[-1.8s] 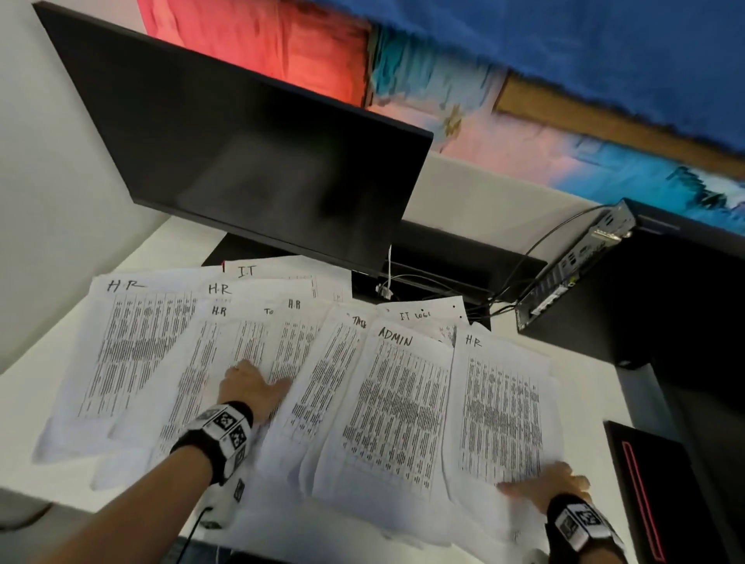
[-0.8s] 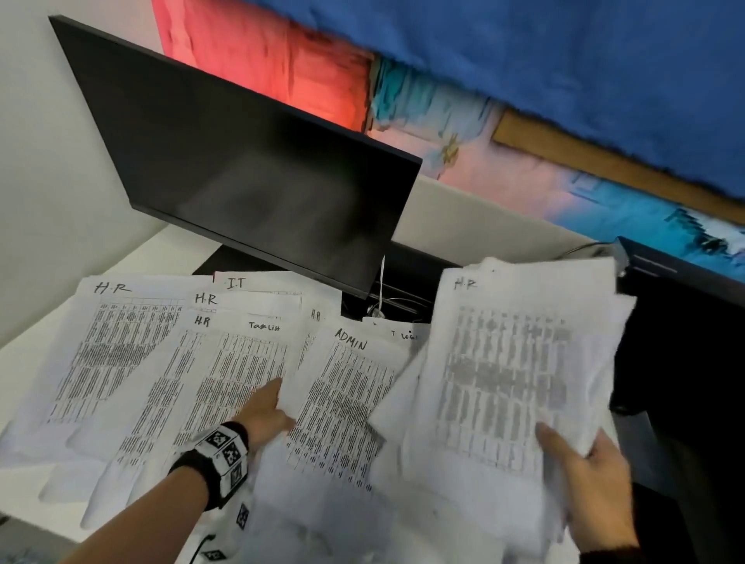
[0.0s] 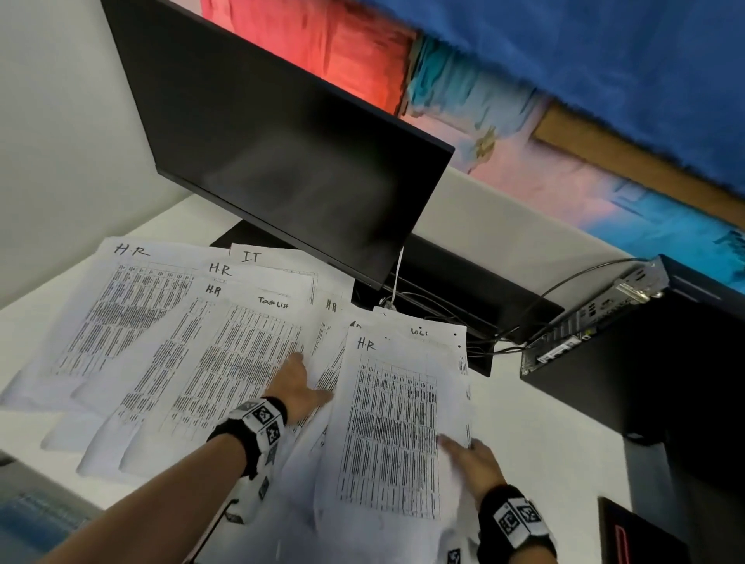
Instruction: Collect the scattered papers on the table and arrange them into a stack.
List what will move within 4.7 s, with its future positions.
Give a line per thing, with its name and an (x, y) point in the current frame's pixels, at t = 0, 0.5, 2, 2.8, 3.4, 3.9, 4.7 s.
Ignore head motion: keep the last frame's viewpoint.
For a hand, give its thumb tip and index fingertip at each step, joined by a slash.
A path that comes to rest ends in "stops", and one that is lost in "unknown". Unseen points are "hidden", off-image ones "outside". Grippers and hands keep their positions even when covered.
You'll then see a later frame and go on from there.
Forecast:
stack of printed white papers: (367, 424) (367, 429) (264, 402) (247, 389) (249, 379) (233, 372) (162, 224)
left hand: (334, 394)/(297, 353) (345, 397)/(327, 373) (216, 338)/(196, 324) (95, 253)/(86, 258) (193, 339)/(157, 332) (196, 356)/(187, 346) (57, 221)/(109, 199)
right hand: (437, 437)/(460, 443) (422, 434)/(453, 434) (315, 406)/(374, 402) (318, 402)/(351, 412) (333, 397)/(356, 407) (260, 383)/(308, 385) (204, 320)/(217, 269)

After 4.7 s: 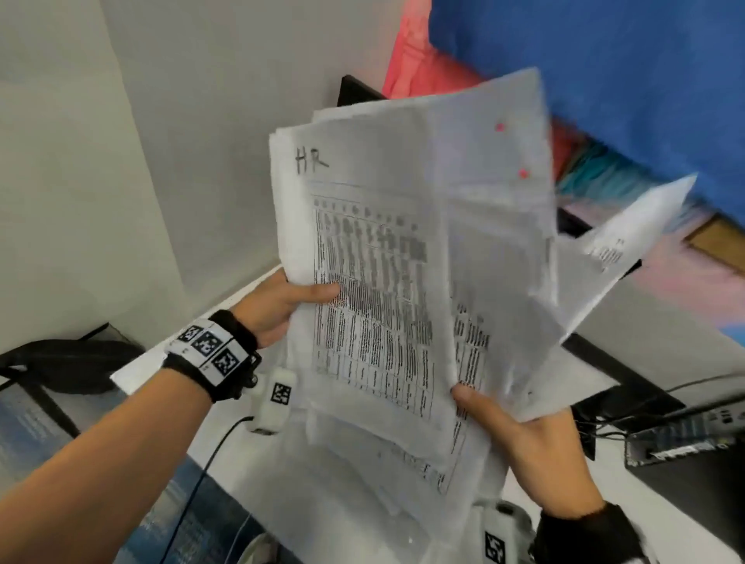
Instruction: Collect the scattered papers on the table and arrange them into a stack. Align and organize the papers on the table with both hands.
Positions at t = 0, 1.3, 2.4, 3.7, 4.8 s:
stack of printed white papers: (407, 302) (465, 330) (437, 334) (423, 374) (442, 397)
left hand: (346, 296)/(355, 270) (444, 306)/(439, 289) (403, 302)/(406, 289) (382, 332)/(374, 330) (419, 352)/(404, 328)
right hand: (463, 401)/(470, 356) (505, 381)/(514, 375) (488, 412)/(488, 412) (554, 346)/(548, 333) (479, 378)/(485, 365)

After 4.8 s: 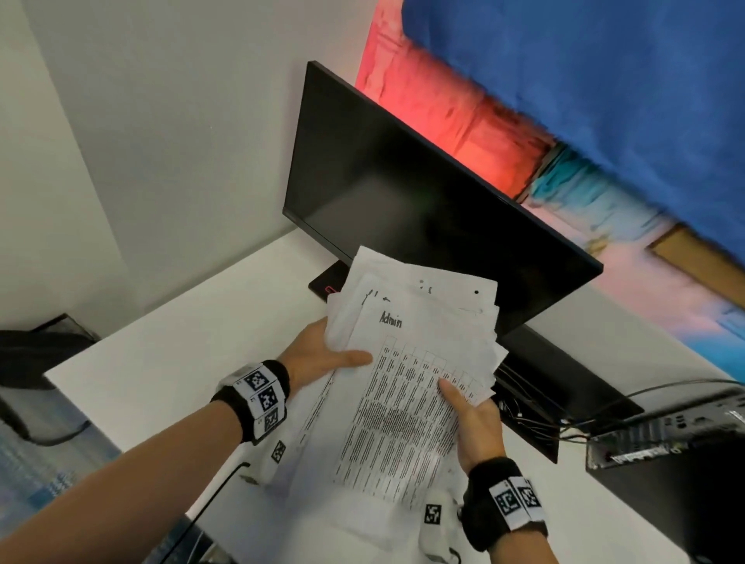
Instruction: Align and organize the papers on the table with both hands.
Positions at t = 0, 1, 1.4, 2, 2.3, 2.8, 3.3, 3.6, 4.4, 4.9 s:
stack of printed white papers: (402, 401) (422, 320) (416, 309) (434, 342) (396, 399) (407, 358) (408, 356) (416, 353) (409, 344) (394, 362)
left hand: (376, 355)/(365, 329) (373, 285)/(369, 273) (366, 319)/(370, 301) (360, 304)/(356, 278) (351, 354)/(349, 337) (351, 336)/(345, 292) (368, 335)/(361, 304) (364, 287)/(357, 284) (368, 260)/(354, 276) (361, 320)/(354, 302)
right hand: (441, 382)/(449, 369) (453, 378)/(483, 357) (466, 382)/(469, 370) (503, 395)/(525, 367) (441, 435)/(457, 422) (458, 415)/(484, 406) (456, 414)/(472, 400) (476, 404)/(492, 390) (493, 379)/(480, 371) (467, 402)/(476, 375)

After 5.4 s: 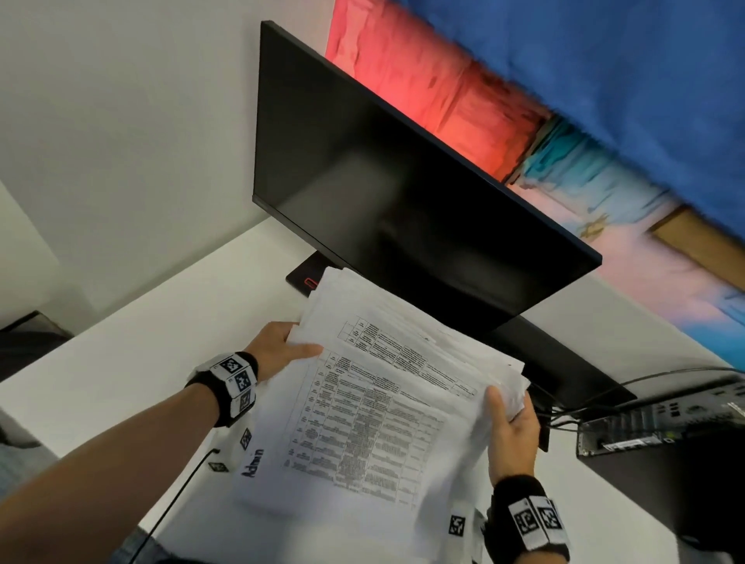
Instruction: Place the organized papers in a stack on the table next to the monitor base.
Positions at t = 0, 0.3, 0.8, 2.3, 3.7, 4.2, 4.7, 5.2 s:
stack of printed white papers: (372, 413) (355, 437) (391, 381) (389, 340) (396, 372) (399, 364) stops
left hand: (320, 351)/(321, 340) (321, 349)/(315, 340) (310, 354)/(310, 326) (341, 290)/(319, 275) (343, 286)/(329, 280) (355, 317)/(333, 295) (302, 290)/(313, 288) (316, 295)/(319, 292)
right hand: (491, 390)/(498, 376) (415, 454)/(436, 437) (457, 432)/(462, 420) (474, 383)/(512, 364) (459, 426)/(471, 402) (457, 420)/(470, 401) (462, 422)/(475, 406) (466, 428)/(471, 407)

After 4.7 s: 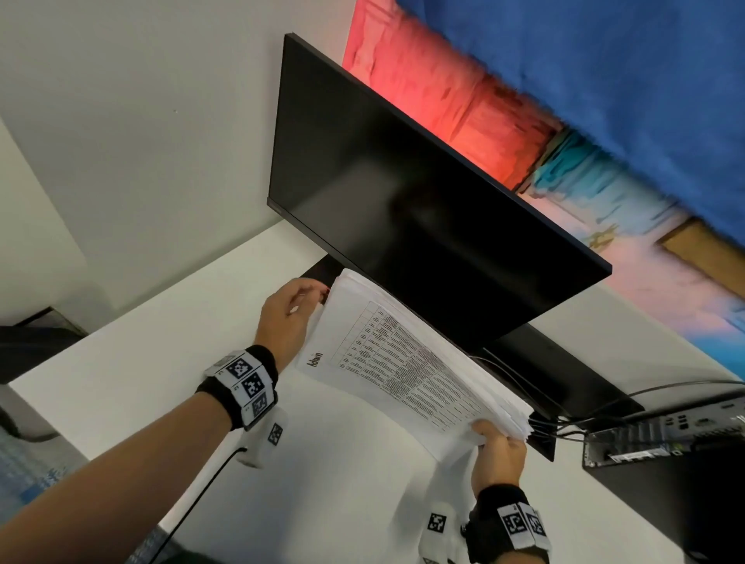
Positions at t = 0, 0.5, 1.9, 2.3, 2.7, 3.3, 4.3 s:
stack of printed white papers: (407, 366) (410, 371) (415, 375) (414, 376) (418, 361) (419, 350) (348, 335)
left hand: (316, 292)/(326, 291) (329, 298)/(332, 294) (372, 277)/(352, 270) (354, 275)/(344, 280) (363, 332)/(345, 303) (353, 301)/(348, 292) (281, 332)/(272, 342)
right hand: (469, 427)/(482, 412) (473, 434)/(478, 413) (474, 433)/(478, 412) (466, 426)/(480, 407) (468, 414)/(480, 397) (472, 392)/(495, 378) (375, 381)/(371, 367)

